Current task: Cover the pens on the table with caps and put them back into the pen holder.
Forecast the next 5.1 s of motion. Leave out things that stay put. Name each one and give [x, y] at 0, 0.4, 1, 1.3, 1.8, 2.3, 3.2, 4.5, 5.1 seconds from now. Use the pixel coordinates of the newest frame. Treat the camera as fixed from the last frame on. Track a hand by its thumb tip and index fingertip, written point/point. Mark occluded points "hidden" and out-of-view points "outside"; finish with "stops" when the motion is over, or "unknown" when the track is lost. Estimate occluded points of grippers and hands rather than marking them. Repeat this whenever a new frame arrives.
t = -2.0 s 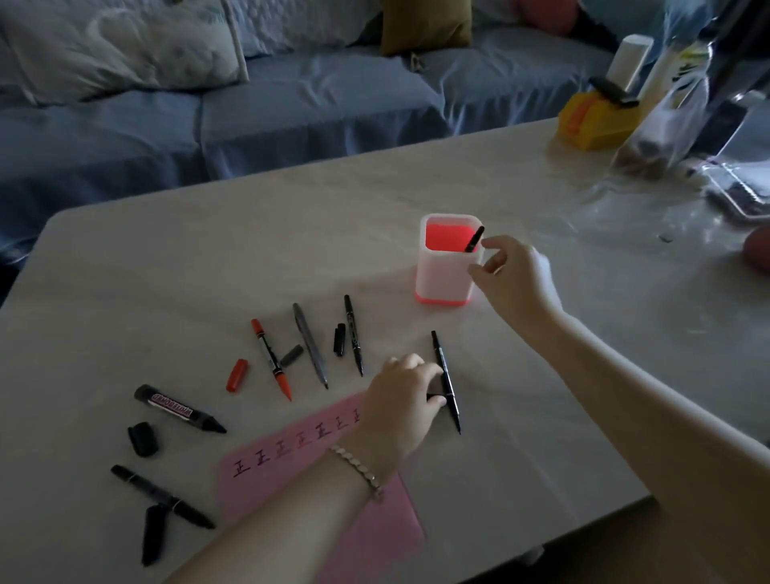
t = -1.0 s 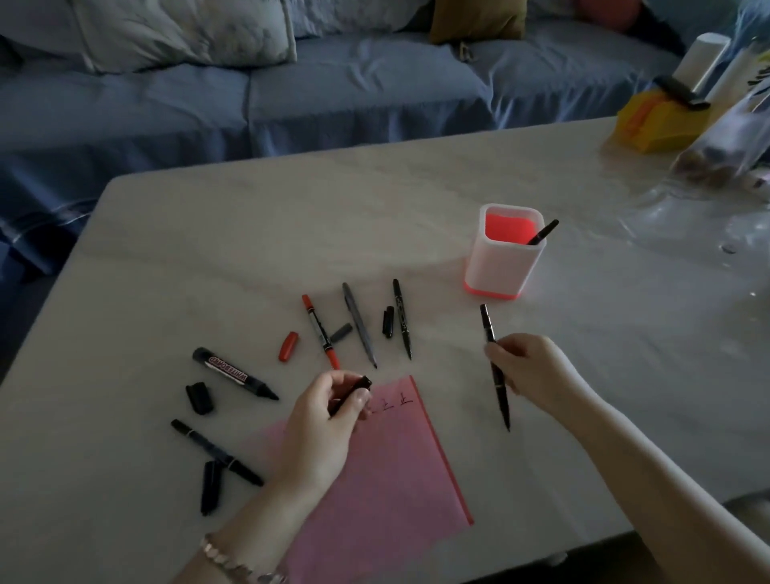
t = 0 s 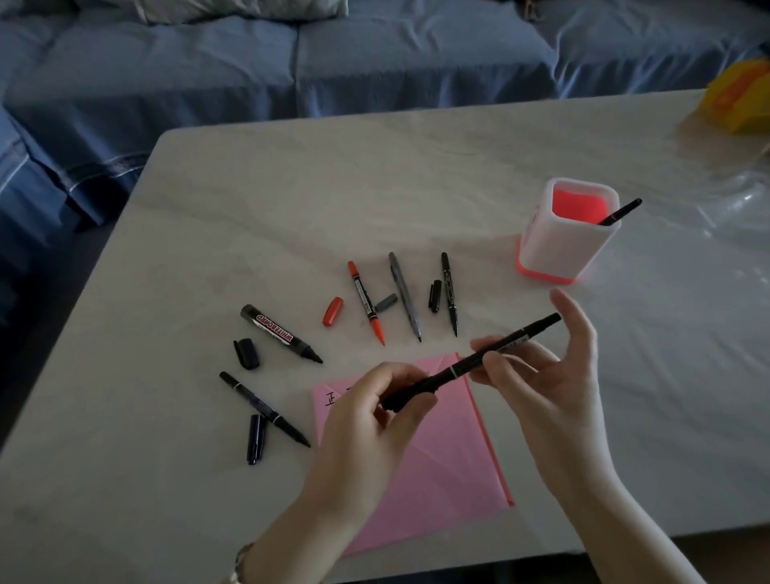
black twin-tip pen with silver rings: [484, 355] [475, 361] [496, 357] [506, 332] [590, 192] [618, 207] [609, 217] stops
slim black pen cap: [403, 395] [405, 390] [435, 393] [447, 354] [546, 185] [586, 215] hidden hidden hidden
black pen with printed barrel: [450, 293] [450, 293] [450, 293] [450, 293] [450, 293] [450, 293] [490, 283] [510, 375] [534, 367]
short black pen cap: [434, 296] [434, 296] [434, 296] [434, 296] [434, 296] [444, 286] [379, 356] [429, 400] [471, 405]
left hand: [436, 394]/[442, 380] [443, 391]/[435, 391] [467, 378]/[456, 397] [473, 345]/[464, 352] [426, 292]/[425, 287] [435, 284]/[431, 295] [389, 357]/[396, 347] [456, 395]/[468, 379] [475, 394]/[490, 423]
right hand: [485, 357]/[533, 288] [521, 349]/[517, 306] [534, 344]/[531, 304] [524, 319]/[537, 297] [611, 199]/[603, 193] [631, 203]/[624, 189] [477, 290]/[476, 287] [505, 384]/[486, 349] [516, 382]/[497, 370]

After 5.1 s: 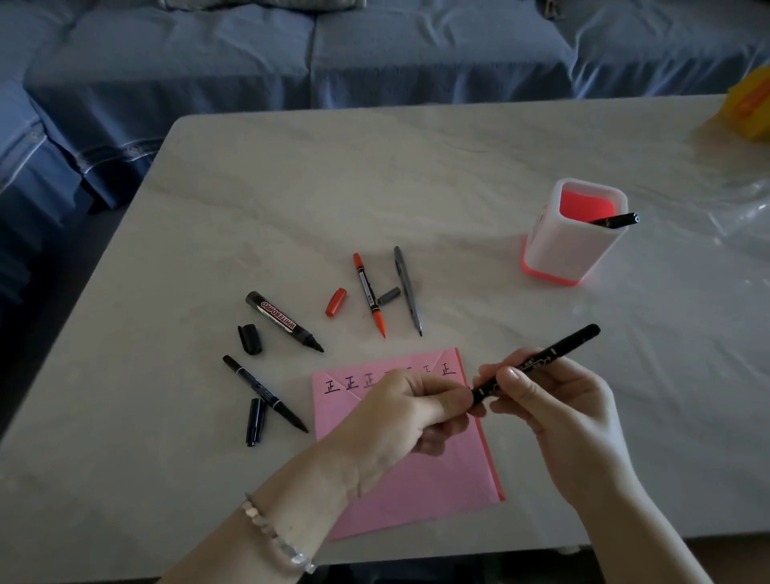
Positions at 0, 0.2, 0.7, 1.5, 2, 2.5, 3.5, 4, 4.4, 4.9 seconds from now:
black pen with printed barrel: [529, 364] [524, 359] [603, 269] [597, 219] [597, 219] [597, 219] [597, 219] [597, 219] [597, 219] hidden
short black pen cap: [467, 399] [453, 372] [541, 263] hidden hidden hidden hidden hidden hidden hidden
gray pen: [408, 290] [408, 290] [408, 290] [408, 290] [404, 276] [482, 321] [483, 370] [516, 373] [551, 308] [595, 214]
gray pen cap: [389, 296] [389, 296] [389, 296] [397, 295] [344, 329] [387, 359] [412, 398] [433, 392] [488, 329] hidden
red pen cap: [336, 302] [336, 302] [336, 302] [336, 302] [336, 302] [336, 302] [336, 302] [336, 302] [336, 302] [352, 315]
left hand: [471, 388]/[484, 417] [483, 366]/[484, 366] [452, 309]/[458, 283] [390, 291]/[380, 294] [356, 334]/[359, 313] [400, 364]/[403, 349] [433, 395]/[442, 401] [454, 386]/[458, 402] [428, 336]/[436, 318] [362, 289]/[333, 279]
right hand: [509, 375]/[493, 364] [497, 358]/[496, 354] [588, 254]/[590, 254] [515, 293]/[505, 279] [421, 290]/[419, 292] [476, 328]/[479, 319] [488, 381]/[473, 369] [507, 386]/[495, 375] [546, 290]/[533, 290] [582, 221]/[581, 202]

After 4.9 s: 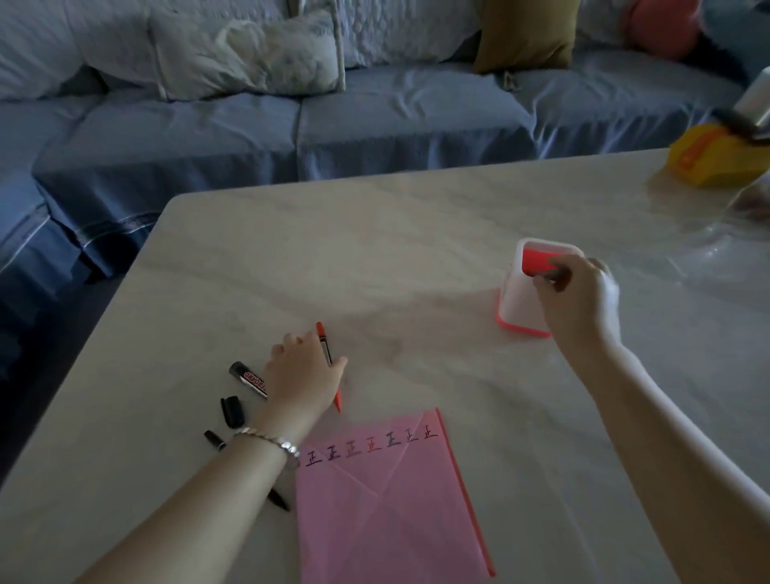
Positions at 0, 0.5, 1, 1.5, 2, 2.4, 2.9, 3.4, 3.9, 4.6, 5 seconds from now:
red twin-tip pen: [328, 360] [346, 359] [432, 395] [467, 417] [482, 415] [463, 428] [447, 443] [453, 449] [476, 403] [564, 278] [556, 278]
red pen cap: [328, 383] [347, 400] [372, 423] [340, 461] [369, 432] [371, 452] [381, 466] [398, 469] [421, 418] hidden hidden
left hand: [342, 354]/[314, 345] [350, 366]/[336, 373] [421, 426]/[402, 407] [360, 399]/[357, 443] [379, 432]/[391, 428] [401, 450]/[405, 440] [415, 463]/[420, 470] [416, 459]/[422, 491] [443, 411]/[443, 424] [337, 410]/[355, 412] [233, 430]/[248, 417]
right hand: [543, 280]/[541, 261] [478, 405]/[473, 386] [411, 400]/[403, 407] [457, 401]/[447, 412] [474, 403]/[469, 406] [476, 430]/[468, 409] [442, 442]/[435, 439] [445, 466]/[433, 448] [457, 401]/[461, 396] [546, 284]/[554, 257] [316, 403]/[309, 388]

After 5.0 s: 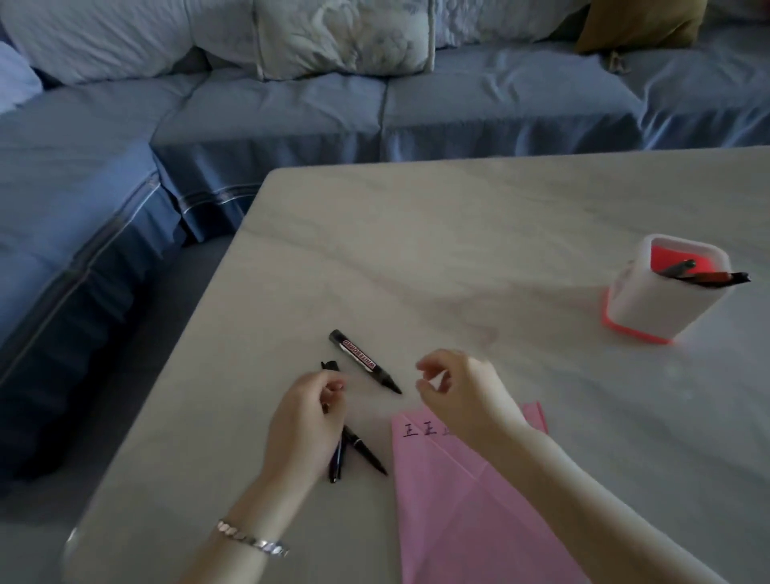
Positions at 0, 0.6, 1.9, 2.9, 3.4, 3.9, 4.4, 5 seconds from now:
thick black marker with label: [365, 360] [412, 356] [590, 424] [574, 473] [590, 484] [557, 460] [767, 238] [693, 263]
wide black marker cap: [330, 367] hidden [479, 437] [487, 470] [491, 479] [482, 433] [722, 233] hidden
left hand: [339, 391]/[353, 381] [347, 364]/[328, 358] [498, 446]/[511, 420] [515, 486]/[508, 465] [529, 487]/[513, 484] [511, 440]/[501, 435] [497, 371]/[512, 377] [403, 385]/[412, 386]
right hand: [420, 377]/[411, 362] [409, 365]/[408, 354] [601, 461]/[614, 382] [586, 478]/[556, 463] [590, 519]/[567, 477] [558, 461]/[548, 465] outside [528, 374]/[519, 367]

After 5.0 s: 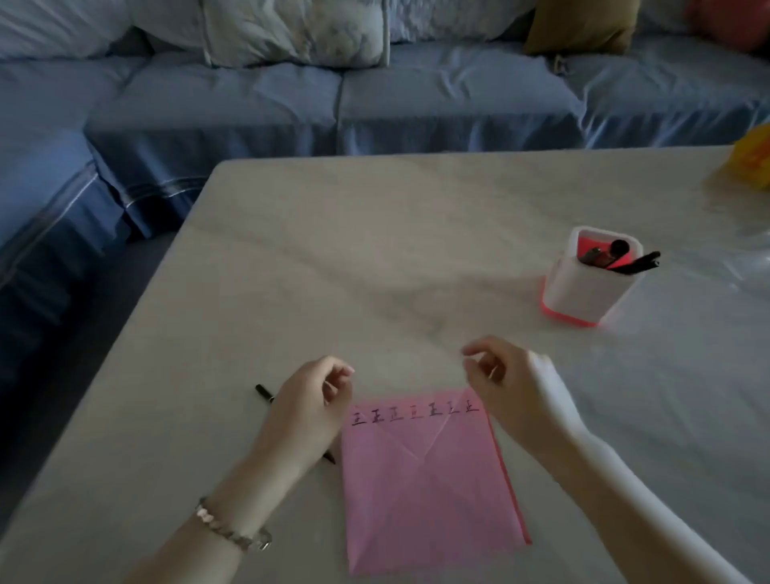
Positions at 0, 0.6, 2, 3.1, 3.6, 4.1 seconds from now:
glossy black twin-tip pen: [267, 395] [276, 431] [495, 411] [502, 434] [751, 231] [652, 233]
long glossy black pen cap: [284, 447] [284, 447] [390, 439] [447, 447] [659, 235] hidden
left hand: [349, 375]/[357, 376] [259, 440]/[261, 435] [401, 446]/[413, 428] [476, 443]/[461, 469] [494, 347]/[501, 353] [469, 355]/[483, 364]
right hand: [466, 359]/[458, 353] [283, 430]/[300, 403] [487, 411]/[487, 405] [509, 429]/[507, 426] [728, 222]/outside [635, 236]/[635, 215]

